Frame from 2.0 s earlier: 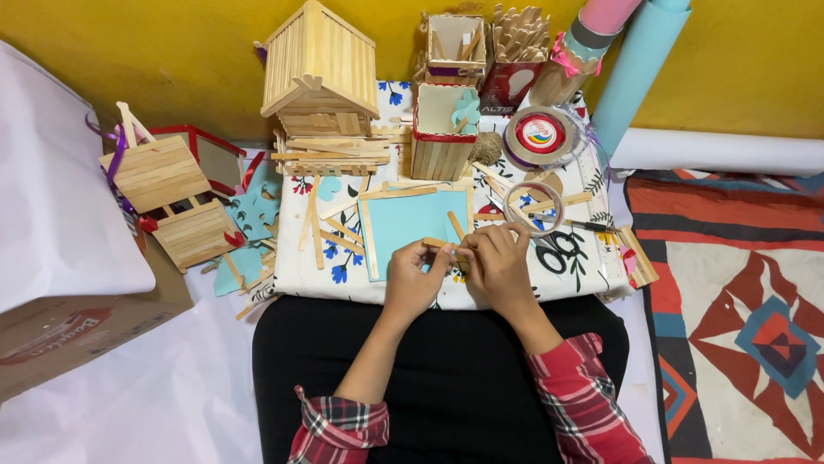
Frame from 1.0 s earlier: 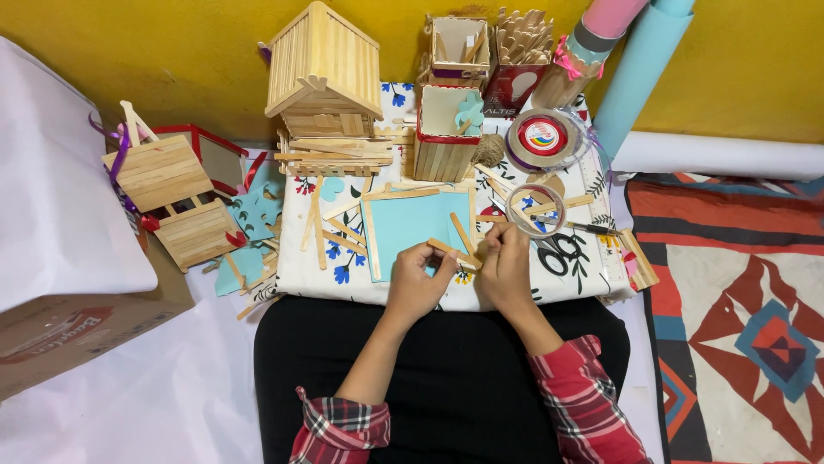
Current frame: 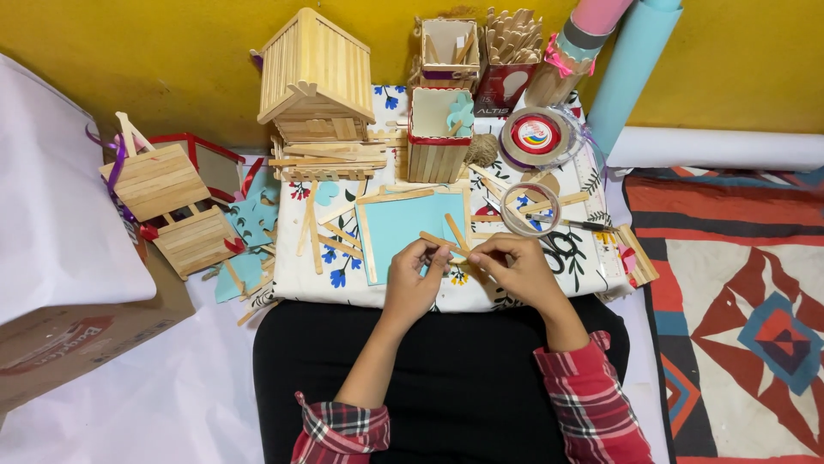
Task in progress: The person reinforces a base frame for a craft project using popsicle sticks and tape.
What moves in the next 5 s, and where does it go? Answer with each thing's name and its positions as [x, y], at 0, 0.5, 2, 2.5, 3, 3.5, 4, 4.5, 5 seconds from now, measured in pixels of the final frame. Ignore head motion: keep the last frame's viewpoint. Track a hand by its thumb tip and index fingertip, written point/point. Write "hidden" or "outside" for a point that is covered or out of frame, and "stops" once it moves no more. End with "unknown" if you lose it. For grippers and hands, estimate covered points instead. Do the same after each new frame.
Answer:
white tape roll: [530, 209] [530, 209] [485, 245] [480, 252] [465, 261] [460, 256] [450, 263] [445, 251] [446, 247]
left hand: [447, 247]/[451, 254] [470, 275]/[476, 275] [483, 279]/[484, 267] [466, 274]/[473, 273] [480, 295]/[487, 273] [477, 285]/[476, 280] [472, 284]/[471, 272] [467, 281]/[467, 269] [461, 277]/[449, 239]
right hand: [474, 258]/[471, 256] [490, 247]/[493, 246] [495, 265]/[481, 240] [511, 244]/[499, 225] [491, 266]/[488, 230] [479, 255]/[474, 239] [472, 258]/[467, 251] [471, 256]/[474, 258] [501, 243]/[499, 245]

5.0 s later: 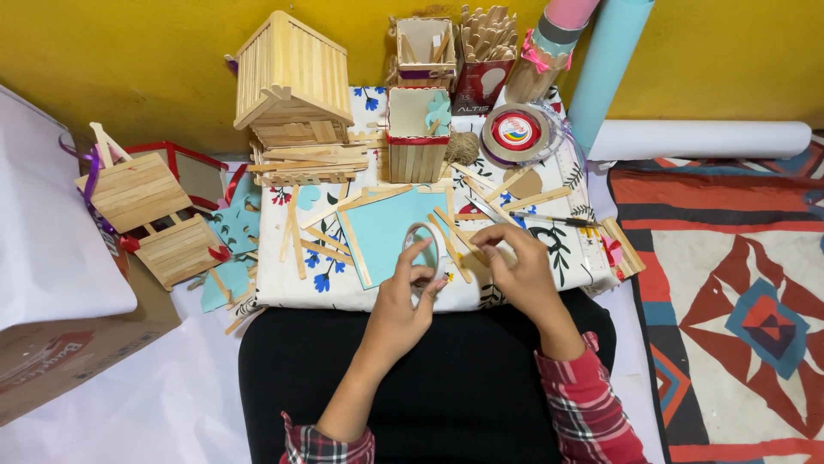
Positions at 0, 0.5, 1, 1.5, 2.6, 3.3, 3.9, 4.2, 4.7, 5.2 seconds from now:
white tape roll: [424, 251] [415, 252] [414, 255] [400, 256] [404, 258] [456, 272] [533, 221] stops
black-handled scissors: [518, 227] [517, 224] [522, 230] [516, 233] [468, 253] [521, 218] [503, 214] stops
left hand: [440, 280]/[427, 243] [435, 280]/[430, 260] [427, 276]/[426, 248] [413, 278]/[406, 244] [417, 282]/[413, 252] [439, 291]/[432, 249] [446, 287]/[452, 244] [450, 297]/[455, 246] [460, 300]/[456, 243] [430, 281]/[422, 231]
right hand: [481, 245]/[478, 246] [520, 231]/[514, 220] [543, 257]/[548, 242] [543, 264]/[547, 240] [515, 263]/[503, 240] [530, 232]/[539, 211] [549, 205]/[568, 188] [465, 249]/[466, 239] [460, 246]/[461, 243] [487, 231]/[495, 220]

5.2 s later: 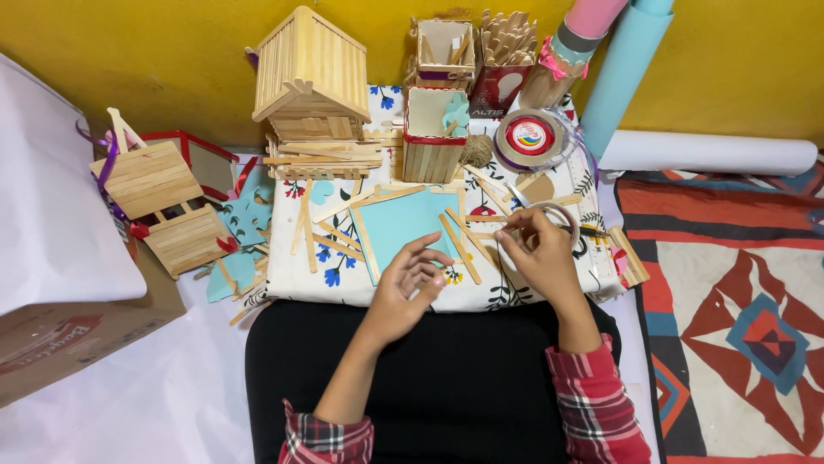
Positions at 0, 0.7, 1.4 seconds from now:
wooden popsicle stick: [460, 249] [475, 231] [471, 261]
left hand: [444, 281]/[438, 231] [421, 264]/[423, 239] [444, 273]/[443, 274]

